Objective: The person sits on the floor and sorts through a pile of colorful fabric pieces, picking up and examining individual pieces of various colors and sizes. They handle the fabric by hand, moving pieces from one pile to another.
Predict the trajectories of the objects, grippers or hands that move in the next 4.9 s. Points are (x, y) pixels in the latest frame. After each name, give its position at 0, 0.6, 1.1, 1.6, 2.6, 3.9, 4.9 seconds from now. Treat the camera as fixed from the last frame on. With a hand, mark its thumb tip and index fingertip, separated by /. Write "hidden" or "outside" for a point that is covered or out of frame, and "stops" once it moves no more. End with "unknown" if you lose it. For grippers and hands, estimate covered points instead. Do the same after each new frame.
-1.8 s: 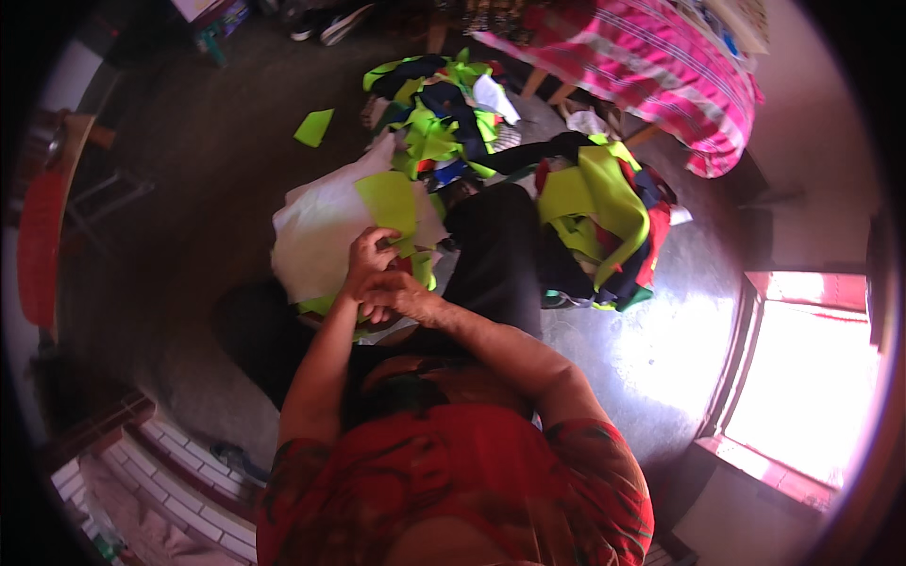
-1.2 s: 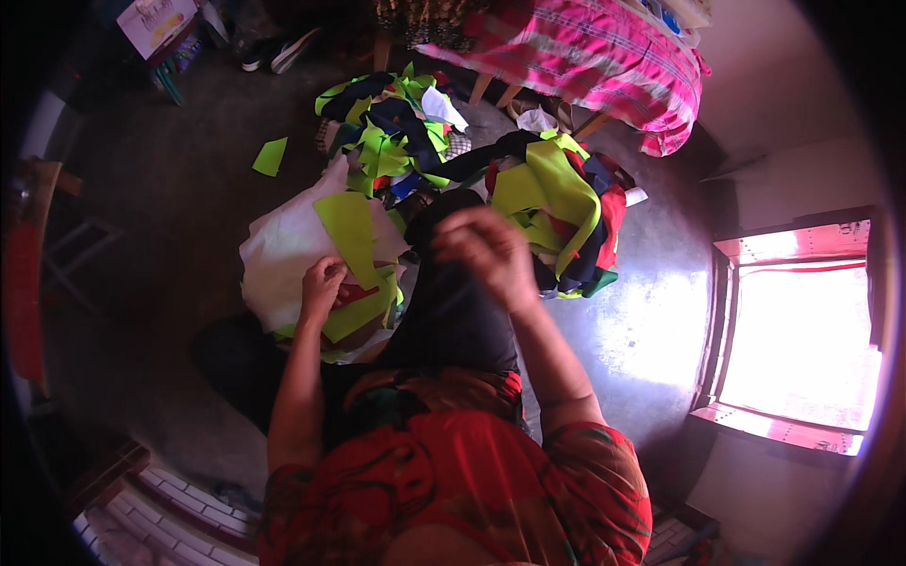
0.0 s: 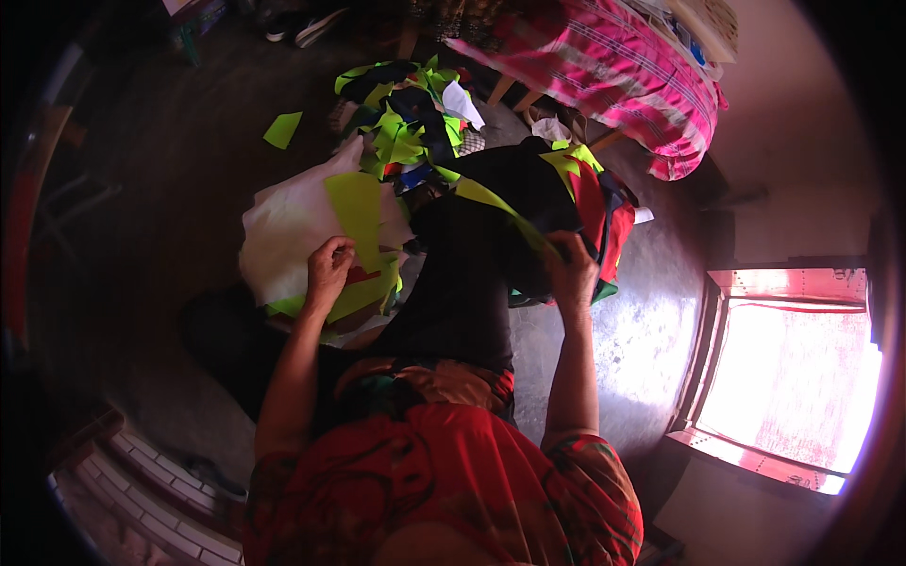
black fabric piece with lime-green reverse: (512, 195) (410, 295) (347, 225) (303, 243) (309, 235) (327, 276) (329, 274)
left hand: (349, 250)/(351, 244) (368, 248)/(407, 259) (325, 231)/(331, 198) (275, 259)/(271, 251) (264, 251)/(269, 235) (330, 305)/(321, 292) (296, 278)/(282, 257)
right hand: (549, 247)/(553, 240) (434, 283)/(425, 268) (382, 237)/(363, 222) (363, 257)/(354, 248) (376, 222)/(359, 213) (383, 245)/(382, 235) (378, 246)/(378, 233)

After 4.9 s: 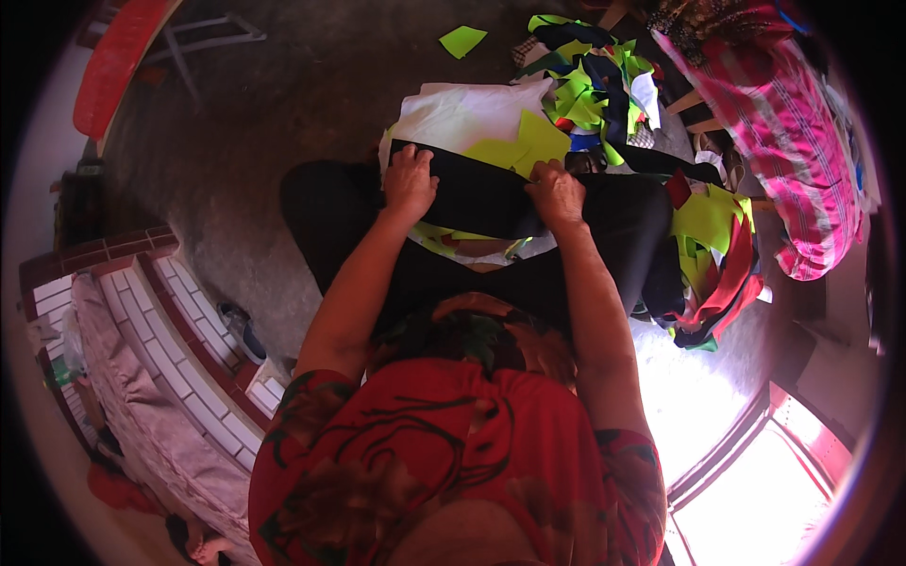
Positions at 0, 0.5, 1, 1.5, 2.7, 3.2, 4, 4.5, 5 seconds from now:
left hand: (432, 181)/(428, 155) (433, 180)/(436, 148) (434, 180)/(443, 152) (433, 180)/(449, 145) (440, 176)/(446, 149) (465, 193)/(465, 157) (480, 221)/(480, 166) (480, 223)/(479, 168) (467, 215)/(471, 161)
right hand: (529, 189)/(535, 177) (528, 191)/(533, 170) (529, 192)/(536, 182) (525, 197)/(531, 186) (546, 204)/(538, 204) (559, 173)/(560, 176) (537, 130)/(542, 118) (522, 132)/(528, 98) (500, 144)/(517, 104)

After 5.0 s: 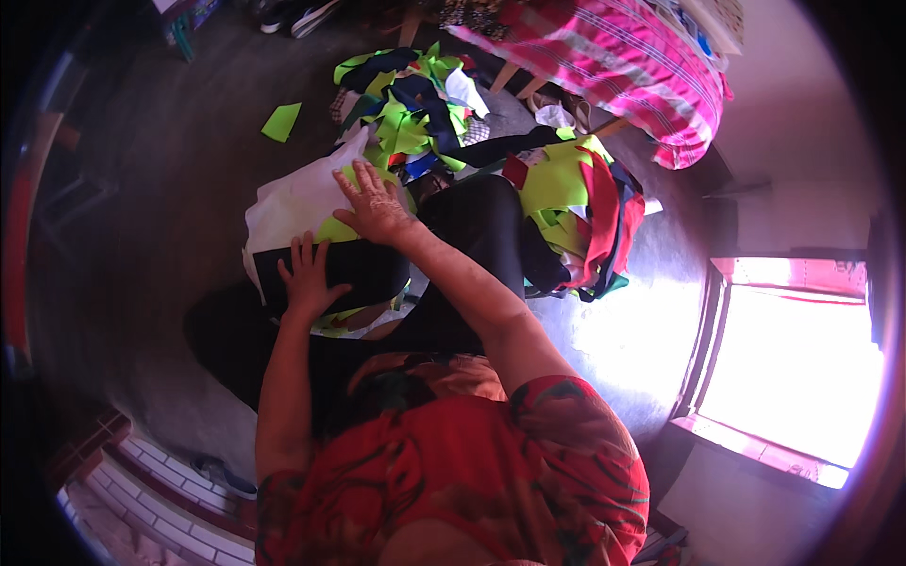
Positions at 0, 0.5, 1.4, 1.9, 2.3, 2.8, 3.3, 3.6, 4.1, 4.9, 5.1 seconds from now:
long navy fabric strip: (623, 184) (623, 184) (623, 184) (623, 184) (618, 189) (571, 144) (415, 237) (367, 298) (400, 227) (386, 209) (396, 228)
red fabric piece: (603, 209) (603, 209) (638, 219) (586, 197) (591, 227) stops
left hand: (345, 291)/(325, 242) (334, 279)/(317, 239) (322, 277)/(311, 247) (320, 277)/(309, 249) (320, 276)/(309, 248) (320, 265)/(307, 237) (345, 268)/(317, 222) (367, 301)/(370, 265) (370, 275)/(371, 245) (395, 247)/(374, 187) (410, 273)/(386, 198)
right hand: (339, 218)/(339, 173) (609, 203)/(634, 186) (658, 219)/(649, 214) (565, 224)/(570, 210) (604, 203)/(614, 208) (595, 164)/(594, 141) (401, 275)/(386, 264) (374, 297)/(354, 296) (505, 156)/(490, 126) (426, 248)/(368, 247) (436, 220)/(381, 210)

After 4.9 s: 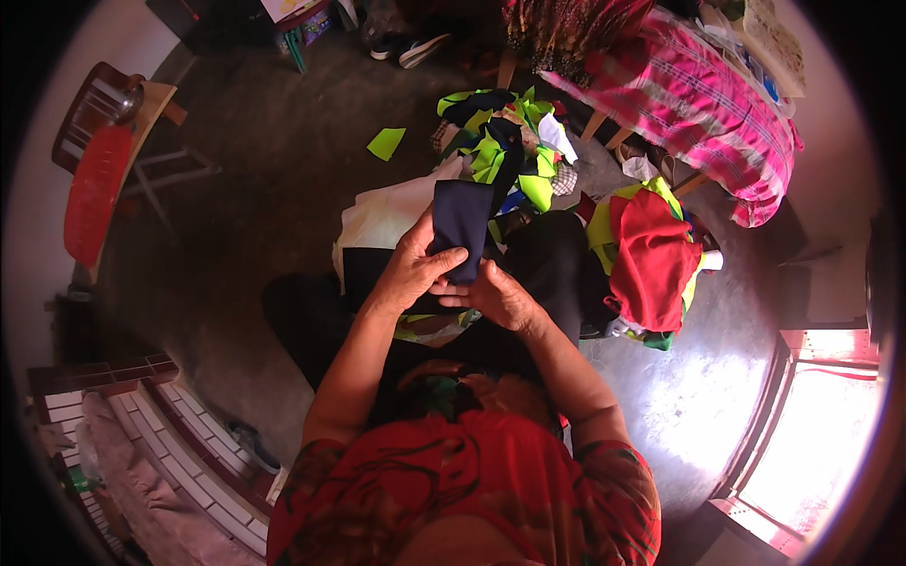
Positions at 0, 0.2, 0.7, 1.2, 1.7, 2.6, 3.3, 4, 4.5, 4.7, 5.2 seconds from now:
long navy fabric strip: (463, 219) (469, 236) (466, 267) (455, 242) (431, 267) (406, 282) (441, 236) (418, 270) (425, 271) stops
left hand: (466, 253)/(456, 201) (473, 274)/(465, 211) (426, 292)/(427, 247) (367, 289)/(369, 252) (402, 251)/(420, 261) (387, 271)/(392, 252) (386, 281)/(391, 271) (408, 283)/(410, 261) (420, 295)/(426, 268) (421, 298)/(428, 265) (423, 298)/(430, 277)
right hand: (493, 260)/(445, 255) (505, 238)/(461, 225) (510, 251)/(495, 209) (553, 190)/(538, 168) (439, 268)/(420, 271) (441, 243)/(423, 267) (528, 185)/(515, 176) (441, 249)/(437, 252) (437, 255)/(430, 256) (435, 267)/(424, 264) (432, 260)/(425, 263)

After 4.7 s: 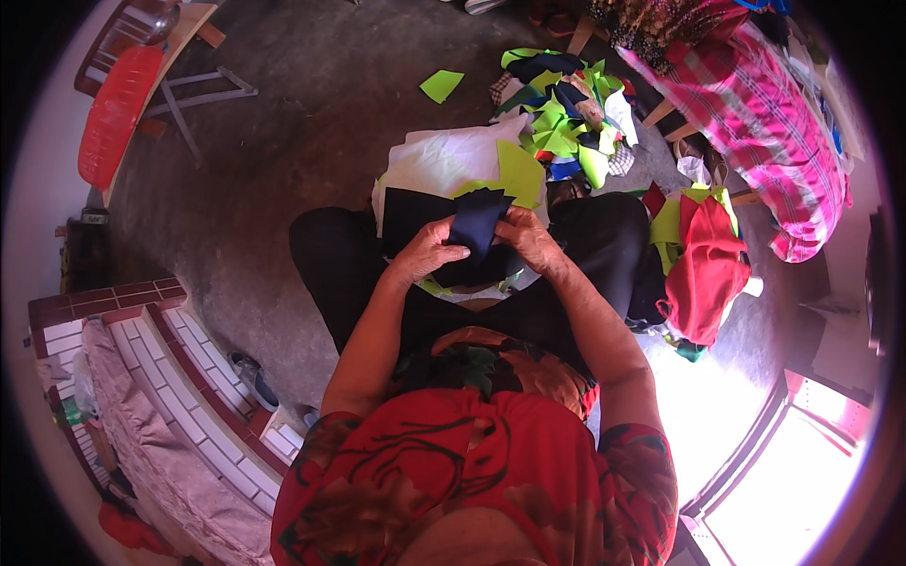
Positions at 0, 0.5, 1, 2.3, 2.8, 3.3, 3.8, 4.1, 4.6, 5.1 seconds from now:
long navy fabric strip: (478, 226) (480, 226) (496, 216) (611, 138) (632, 150) (577, 129) (488, 153) (483, 168) (494, 157) (494, 158)
left hand: (467, 256)/(480, 221) (469, 255)/(480, 234) (481, 259)/(491, 236) (484, 266)/(480, 247) (474, 251)/(467, 237) (399, 183)/(394, 169) (340, 166)/(330, 174) (339, 168)/(326, 167) (351, 148)/(338, 143) (347, 148)/(335, 141)
right hand: (489, 225)/(476, 219) (489, 217)/(478, 219) (508, 198)/(498, 204) (791, 61)/(771, 39) unknown

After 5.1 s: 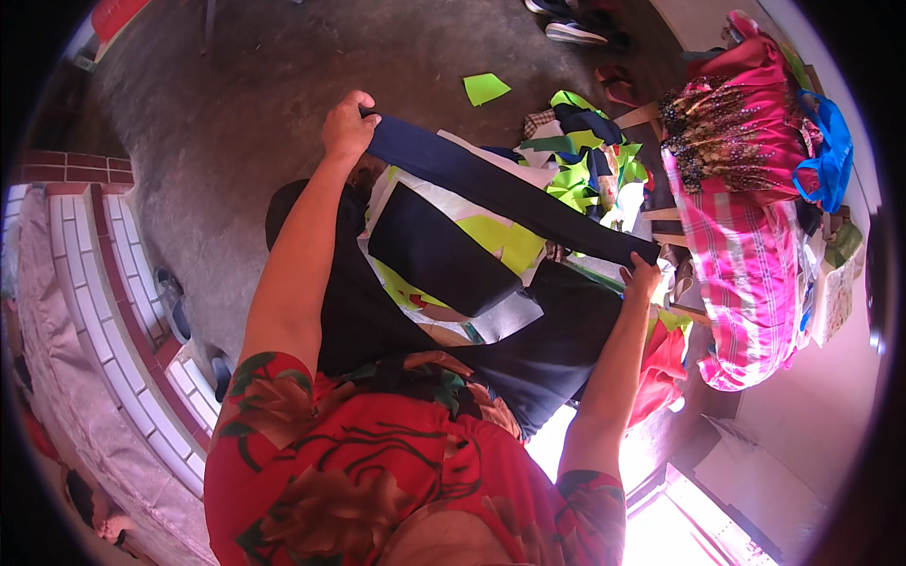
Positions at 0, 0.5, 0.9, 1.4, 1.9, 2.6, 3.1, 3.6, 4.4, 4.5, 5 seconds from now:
long navy fabric strip: (507, 192) (508, 194) (483, 179) stops
red fabric piece: (661, 368) (661, 368) (661, 368) (661, 368) (661, 368) (661, 368) (661, 368) (654, 386) (652, 381) (652, 382) (674, 396)
left hand: (376, 116)/(368, 103) (378, 111)/(373, 99) (380, 106)/(373, 93) (409, 161)/(416, 151) (396, 192)/(444, 171) (393, 183)/(441, 166) (389, 178)/(413, 145) (392, 183)/(409, 154) (395, 182)/(409, 159) (396, 181)/(410, 159) (423, 183)/(435, 163)
right hand: (632, 251)/(639, 252) (630, 252)/(639, 248) (631, 254)/(641, 248) (592, 237)/(599, 219) (524, 253)/(528, 208) (518, 257)/(519, 209) (621, 289)/(658, 278) (650, 350)/(662, 350) (673, 389)/(666, 389) (675, 395)/(668, 393) (721, 402)/(720, 392)

